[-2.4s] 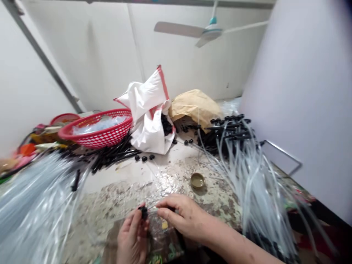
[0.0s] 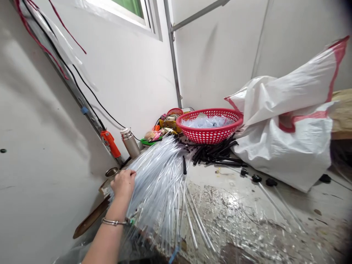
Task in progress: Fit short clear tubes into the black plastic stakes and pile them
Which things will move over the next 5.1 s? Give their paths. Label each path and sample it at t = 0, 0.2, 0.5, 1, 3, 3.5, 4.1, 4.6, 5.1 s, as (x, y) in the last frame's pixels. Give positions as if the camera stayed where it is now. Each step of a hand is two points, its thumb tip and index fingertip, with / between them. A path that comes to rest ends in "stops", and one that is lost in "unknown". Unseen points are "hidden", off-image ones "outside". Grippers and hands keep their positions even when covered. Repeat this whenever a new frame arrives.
left hand: (135, 174)/(136, 174) (135, 173)/(135, 175) (133, 166)/(133, 167) (320, 246)/(306, 228) unknown

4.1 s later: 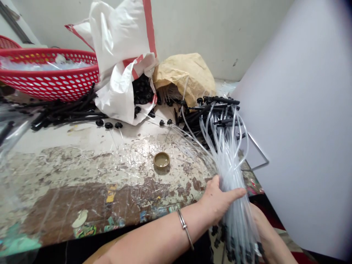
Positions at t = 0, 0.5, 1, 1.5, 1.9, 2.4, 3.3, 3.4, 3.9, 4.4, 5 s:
bundle of clear tubes with black stakes: (230, 175) (228, 174) (245, 174) (246, 178) (254, 180) (239, 180) (227, 179) (225, 179) (228, 171) stops
thin beige tie string: hidden (241, 182) (246, 184) (297, 197) (253, 193) hidden hidden hidden (244, 195) (250, 199) (222, 180)
left hand: (246, 193)/(229, 180) (235, 183)/(223, 167) (231, 177)/(254, 211) (230, 173)/(238, 180) (238, 169)/(243, 175) (235, 178)/(232, 181) unknown
right hand: (230, 199)/(223, 196) (233, 192)/(223, 192) (250, 199)/(231, 183) (301, 224)/(276, 213) (259, 204)/(245, 200) (226, 182)/(217, 181) (229, 188)/(221, 190) (232, 189)/(225, 192) (253, 198)/(246, 202) (294, 213)/(281, 209) (232, 186)/(221, 167)

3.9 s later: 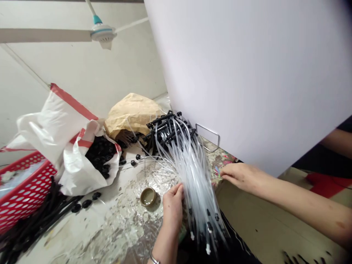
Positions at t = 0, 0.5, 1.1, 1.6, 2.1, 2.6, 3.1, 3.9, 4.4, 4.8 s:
thin beige tie string: (216, 179) (219, 180) (191, 183) (190, 183) (189, 183) (188, 183) (191, 182) (195, 182) (198, 182) (203, 184)
left hand: (186, 186)/(187, 184) (182, 186)/(179, 182) (190, 184)/(181, 171) (187, 187)/(175, 167) (186, 189)/(176, 168) (191, 185)/(178, 170) (191, 183)/(193, 183) (201, 185)/(203, 190) (197, 178)/(201, 184) (202, 185)/(203, 183)
right hand: (223, 176)/(223, 182) (238, 171)/(233, 173) (196, 183)/(184, 174) (189, 184)/(188, 185) unknown

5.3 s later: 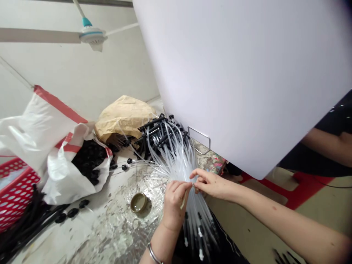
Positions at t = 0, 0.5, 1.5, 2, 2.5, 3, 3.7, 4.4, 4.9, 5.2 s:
thin beige tie string: (191, 186) (191, 186) (185, 186) (190, 192) (193, 182) (195, 188) (195, 188) (199, 195) (198, 192) (198, 191)
left hand: (189, 188)/(194, 185) (186, 190)/(191, 186) (174, 181)/(181, 185) (180, 186)/(185, 195) (191, 186)/(193, 191) (193, 189)/(196, 193) (194, 188)/(195, 195) (195, 188)/(195, 194) (195, 189)/(195, 190) (196, 192)/(192, 189)
right hand: (196, 185)/(189, 183) (195, 181)/(194, 185) (186, 177)/(190, 184) (194, 184)/(199, 191) (195, 184)/(199, 191) (199, 187)/(198, 193) (197, 186)/(199, 190) (204, 198)/(208, 206) (204, 208)/(206, 215) (206, 206)/(207, 211)

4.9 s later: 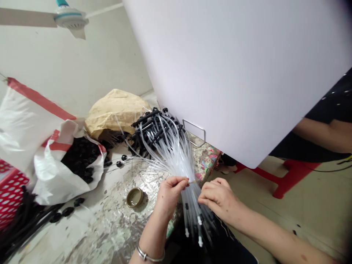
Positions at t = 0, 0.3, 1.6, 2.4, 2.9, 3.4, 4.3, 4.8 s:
thin beige tie string: (193, 184) (193, 183) (188, 179) (187, 179) (186, 180) (187, 182) (184, 185) (186, 186)
left hand: (190, 182)/(190, 183) (191, 184)/(187, 181) (184, 181)/(186, 179) (183, 182)/(185, 182) (183, 181)/(185, 182) (182, 186)/(184, 186) (183, 189)/(184, 195) (182, 187)/(183, 192)
right hand: (199, 199)/(201, 206) (200, 197)/(202, 201) (190, 178)/(189, 181) (189, 178)/(186, 181) (188, 179)/(187, 181) (192, 176)/(194, 179) (186, 178)/(188, 180) (187, 178)/(190, 182)

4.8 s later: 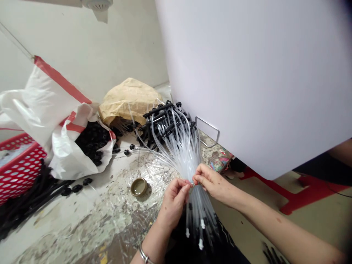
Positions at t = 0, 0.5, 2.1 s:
left hand: (189, 185)/(188, 189) (187, 192)/(188, 196) (174, 221)/(184, 215)
right hand: (195, 176)/(197, 181) (196, 179)/(199, 182) (185, 184)/(196, 158)

